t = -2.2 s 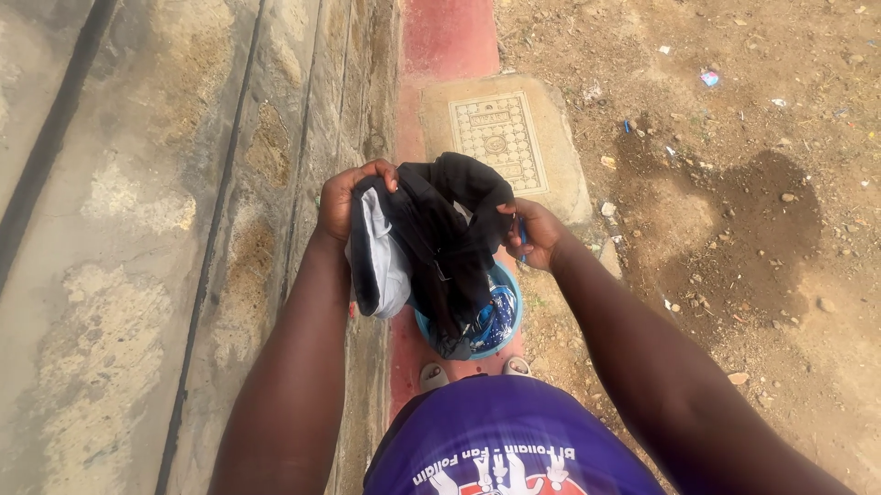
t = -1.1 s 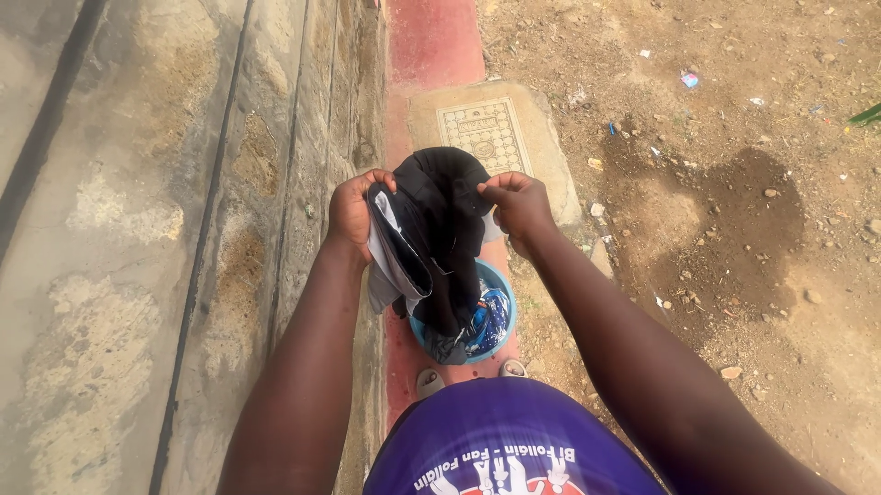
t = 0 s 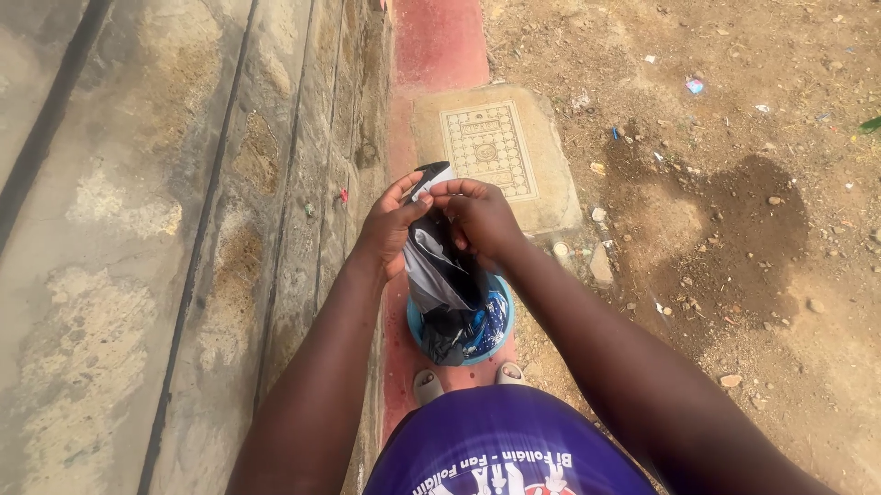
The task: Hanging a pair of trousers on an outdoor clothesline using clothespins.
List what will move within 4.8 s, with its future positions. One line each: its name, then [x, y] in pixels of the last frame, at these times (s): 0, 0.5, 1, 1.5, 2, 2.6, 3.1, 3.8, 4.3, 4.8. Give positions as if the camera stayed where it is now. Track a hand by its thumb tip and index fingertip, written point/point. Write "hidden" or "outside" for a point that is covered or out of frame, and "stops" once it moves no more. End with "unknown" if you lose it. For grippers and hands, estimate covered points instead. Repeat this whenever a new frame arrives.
black trousers with grey pockets: [440, 264] [435, 273] [432, 268] [441, 266] [447, 260] [450, 265] [475, 262] [485, 239] [483, 235] [462, 233]
left hand: [428, 199]/[425, 174] [416, 199]/[417, 177] [409, 197]/[408, 177] [427, 212]/[440, 190] [415, 221]/[431, 200] [396, 236]/[404, 215] [420, 247]/[405, 210] [437, 275]/[403, 258] [395, 260]/[399, 261] [316, 208]/[328, 204]
right hand: [444, 200]/[434, 195] [439, 223]/[424, 214] [439, 243]/[430, 233] [499, 194]/[490, 180] [486, 204]/[477, 192] [477, 204]/[482, 195] [465, 197]/[477, 187] [493, 158]/[505, 153] [498, 136]/[517, 136] [525, 135]/[536, 139]

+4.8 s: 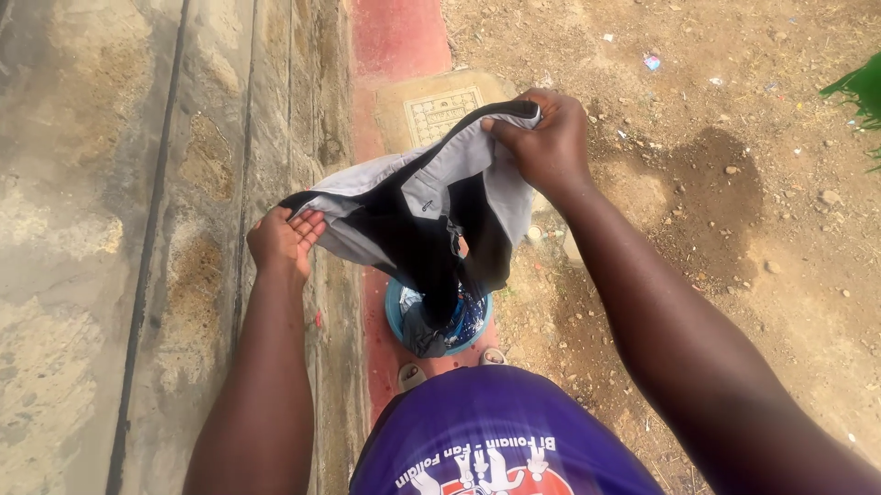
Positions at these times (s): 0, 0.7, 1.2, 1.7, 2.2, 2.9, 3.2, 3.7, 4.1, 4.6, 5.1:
black trousers with grey pockets: [434, 227] [416, 219] [415, 224] [440, 211] [452, 208] [517, 172] [561, 193] [640, 250] [808, 387] outside outside
left hand: [285, 208]/[298, 203] [246, 194]/[239, 191] [267, 206]/[288, 196] [312, 163]/[319, 165] [319, 146]/[324, 141] [399, 32]/[403, 36] outside/[470, 6] [601, 35]/[608, 10] [789, 112]/[786, 120] outside outside
right hand: [488, 123]/[500, 127] [531, 145]/[524, 130] [509, 160]/[511, 153] [540, 126]/[555, 122] [608, 136]/[603, 126] [764, 192]/[765, 190] [829, 264]/[829, 259] outside outside unknown

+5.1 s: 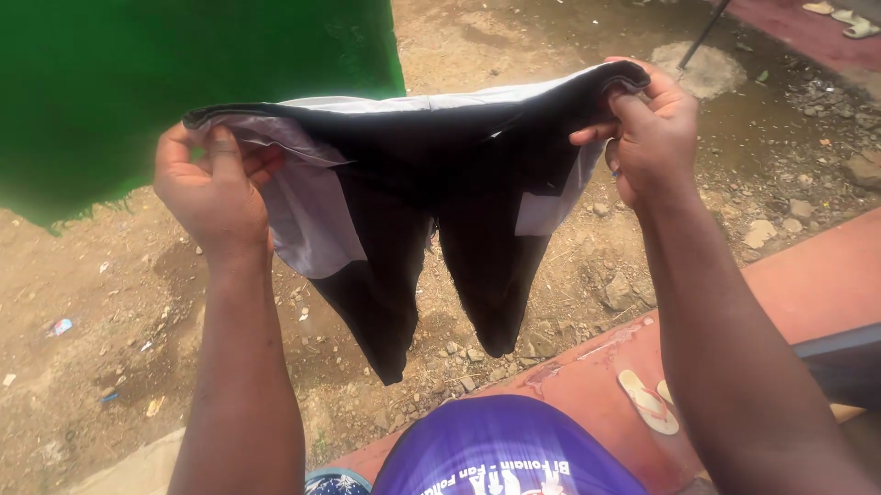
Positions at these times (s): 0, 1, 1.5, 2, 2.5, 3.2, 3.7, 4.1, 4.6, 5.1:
black trousers with grey pockets: [434, 203] [566, 96] [639, 84] [668, 20] outside outside outside outside outside outside
left hand: [217, 121]/[214, 112] [414, 39]/[406, 24] [502, 1]/outside outside outside outside outside outside outside outside
right hand: [615, 85]/[608, 68] [748, 28]/[761, 6] outside outside outside outside outside outside outside outside

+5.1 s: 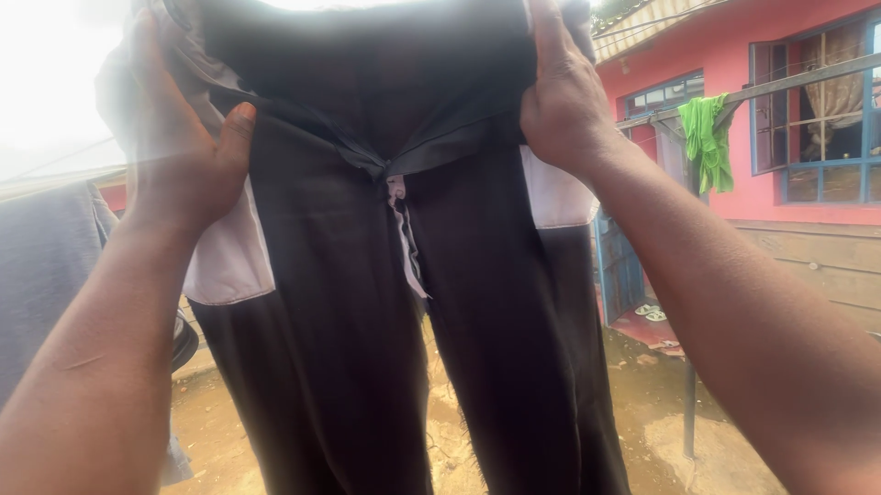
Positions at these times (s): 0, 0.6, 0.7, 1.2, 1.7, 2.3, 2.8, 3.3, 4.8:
black trousers with grey pockets: [392, 234] [377, 226] [373, 228] [389, 236] [394, 256] [392, 275] [410, 279] [398, 278] [401, 286]
left hand: [247, 115]/[144, 33] [250, 115]/[174, 41] [241, 104]/[170, 43] [275, 128]/[242, 133] [280, 152]/[260, 164] [281, 165]/[248, 185] [441, 189]/[396, 129] [406, 140]/[397, 137] [308, 132]/[321, 141]
right hand: [543, 83]/[534, 3] [483, 84]/[462, 4] [481, 76]/outside [474, 66]/outside [480, 82]/[464, 7] [459, 102]/[457, 71] [474, 91]/[458, 80] [471, 91]/[456, 82] [513, 103]/[526, 133]

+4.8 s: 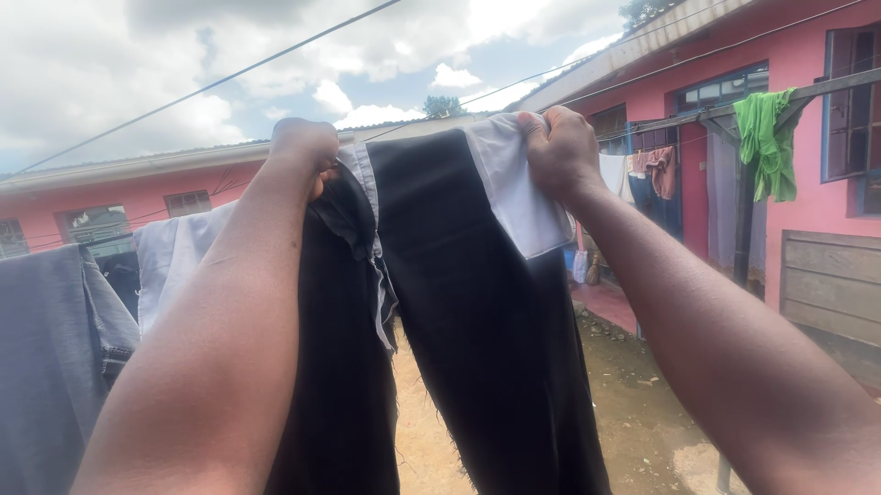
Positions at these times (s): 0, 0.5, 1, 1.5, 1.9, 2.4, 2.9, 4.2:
black trousers with grey pockets: [406, 296] [405, 300] [398, 306] [402, 313] [398, 312] [392, 315] [402, 313] [405, 315]
left hand: [322, 143]/[335, 152] [377, 153]/[357, 165] [379, 147]/[375, 152] [337, 173]/[342, 172] [337, 175]/[348, 173] [342, 158]/[355, 158] [267, 175]/[252, 174] [194, 210]/[209, 243]
right hand: [521, 114]/[536, 143] [520, 108]/[544, 117] [397, 152]/[416, 154] [389, 154]/[406, 163] [392, 155]/[406, 168] [384, 159]/[405, 169] [388, 150]/[411, 168] [393, 146]/[416, 163]

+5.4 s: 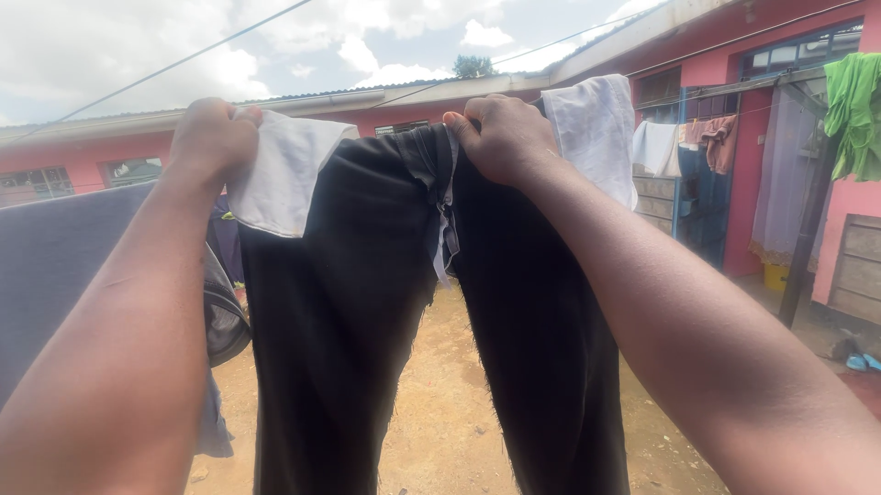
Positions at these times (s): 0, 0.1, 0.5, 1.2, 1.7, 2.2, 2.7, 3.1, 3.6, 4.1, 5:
left hand: [257, 112]/[241, 131] [251, 135]/[220, 148] [250, 136]/[228, 146] [438, 143]/[407, 130] [453, 126]/[434, 131] [419, 126]/[437, 120] [430, 130]/[424, 139] [413, 120]/[418, 133] [410, 120]/[417, 130] [415, 112]/[413, 125] [420, 116]/[413, 136]
right hand: [449, 115]/[472, 138] [450, 115]/[475, 143] [448, 119]/[474, 142] [459, 110]/[471, 128] [460, 112]/[471, 131] [462, 116]/[477, 135] [472, 114]/[478, 121] [584, 96]/[619, 105] [590, 119]/[598, 149] [594, 105]/[585, 121] [620, 66]/[633, 73]

